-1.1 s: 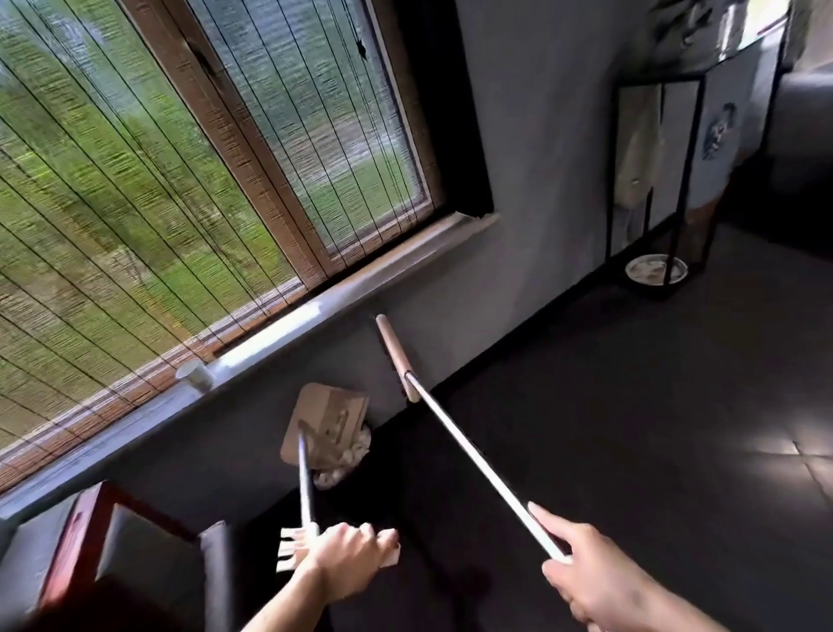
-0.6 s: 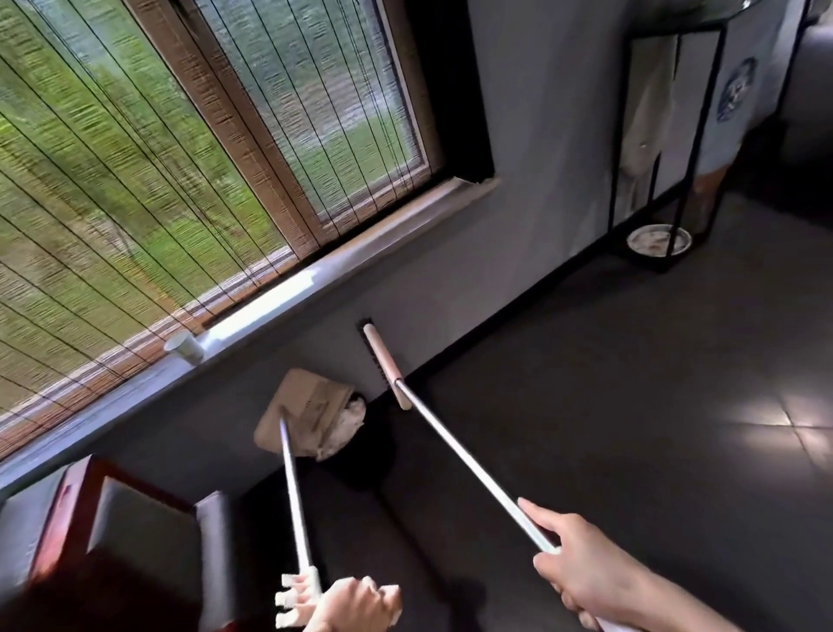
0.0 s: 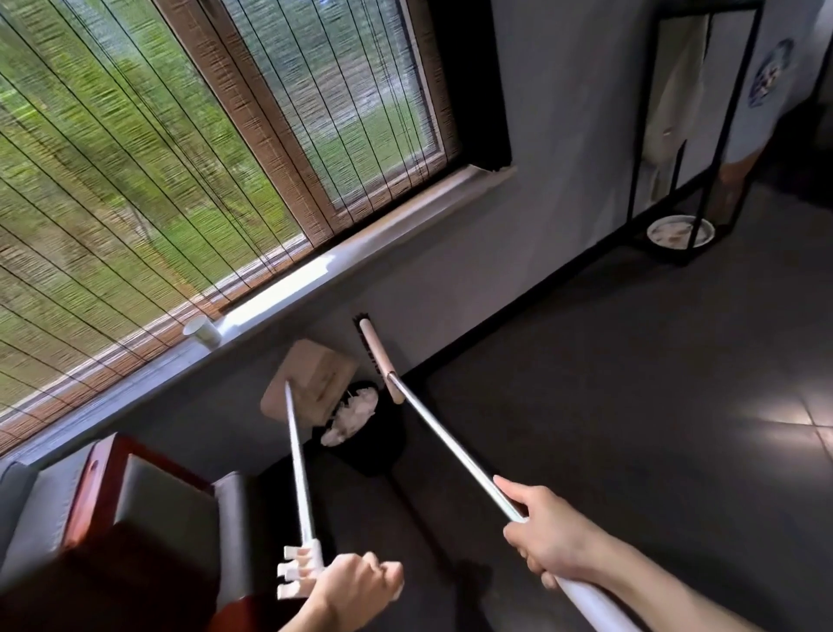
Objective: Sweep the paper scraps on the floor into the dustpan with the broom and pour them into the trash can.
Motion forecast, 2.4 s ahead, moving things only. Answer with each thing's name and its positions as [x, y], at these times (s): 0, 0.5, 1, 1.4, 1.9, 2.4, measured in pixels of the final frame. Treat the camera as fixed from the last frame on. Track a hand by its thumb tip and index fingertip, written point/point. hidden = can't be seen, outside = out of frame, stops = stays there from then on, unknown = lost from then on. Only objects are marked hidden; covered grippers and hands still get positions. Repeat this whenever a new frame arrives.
pink long-handled dustpan: [307, 387] [275, 391] [367, 554] [356, 431] [383, 342] [372, 305]
pink broom with metal pole: [462, 453] [465, 442] [468, 384] [455, 299] [425, 237] [375, 229]
left hand: [364, 602]/[357, 599] [281, 566]/[292, 521] [180, 388]/[161, 400] [296, 347]/[295, 327] [346, 281]/[350, 274] [346, 262]/[355, 264]
right hand: [514, 530]/[489, 465] [498, 500]/[478, 461] [447, 284]/[452, 342] [417, 258]/[437, 266] [418, 213]/[413, 157] [377, 233]/[359, 183]

